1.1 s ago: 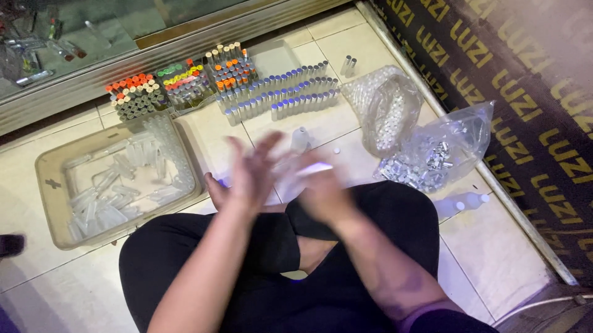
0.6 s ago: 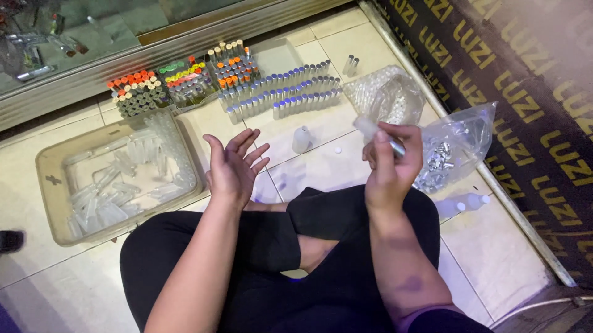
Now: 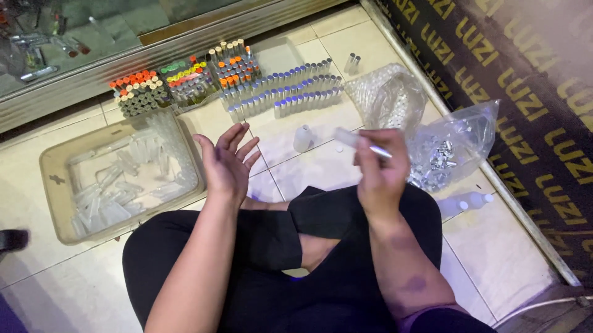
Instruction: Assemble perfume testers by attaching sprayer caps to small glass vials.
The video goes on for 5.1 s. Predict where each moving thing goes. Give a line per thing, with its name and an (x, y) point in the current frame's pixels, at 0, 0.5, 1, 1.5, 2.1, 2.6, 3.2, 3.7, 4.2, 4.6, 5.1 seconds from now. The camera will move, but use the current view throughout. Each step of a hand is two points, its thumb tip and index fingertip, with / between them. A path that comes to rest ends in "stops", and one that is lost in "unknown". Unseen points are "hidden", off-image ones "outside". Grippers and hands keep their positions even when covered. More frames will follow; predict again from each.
frosted glass vial with silver cap: (362, 143) (336, 155) (309, 160) (283, 172) (285, 174) (278, 179) (275, 184) (280, 184) (374, 150) (299, 162) (290, 172)
left hand: (195, 136)/(246, 123) (209, 138)/(261, 128) (215, 137)/(270, 128) (230, 140)/(280, 133) (233, 142)/(287, 138) (237, 143)/(290, 141) (231, 141)/(299, 142) (221, 136)/(280, 134) (199, 135)/(241, 127) (215, 136)/(257, 127) (230, 143)/(271, 135)
right hand: (345, 146)/(350, 141) (322, 155)/(329, 151) (304, 162)/(310, 157) (277, 178)/(278, 168) (277, 176)/(283, 170) (276, 182)/(278, 175) (274, 188)/(278, 180) (294, 182)/(303, 175) (347, 152)/(359, 147) (292, 163)/(293, 161) (285, 169)/(289, 164)

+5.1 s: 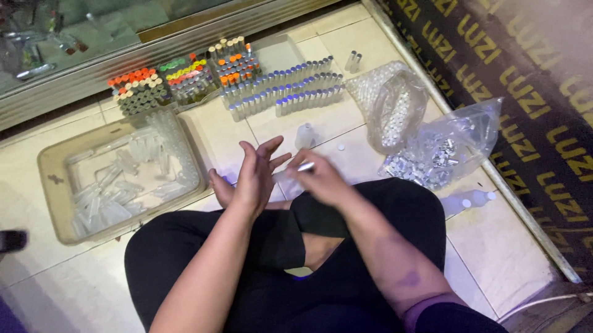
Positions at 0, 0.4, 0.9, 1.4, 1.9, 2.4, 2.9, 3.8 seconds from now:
frosted glass vial with silver cap: (294, 171) (302, 165) (383, 123) (356, 134) (300, 161) (280, 175) (280, 177) (347, 137)
left hand: (233, 142)/(274, 133) (223, 134)/(241, 126) (195, 132)/(210, 131) (193, 138)/(225, 121) (215, 139)/(261, 124) (218, 140)/(266, 127) (232, 142)/(283, 133) (198, 136)/(244, 121)
right hand: (289, 168)/(292, 163) (327, 154)/(323, 151) (365, 122)/(367, 122) (343, 131)/(344, 127) (296, 163)/(297, 159) (276, 173)/(278, 168) (270, 178)/(275, 175) (338, 137)/(341, 137)

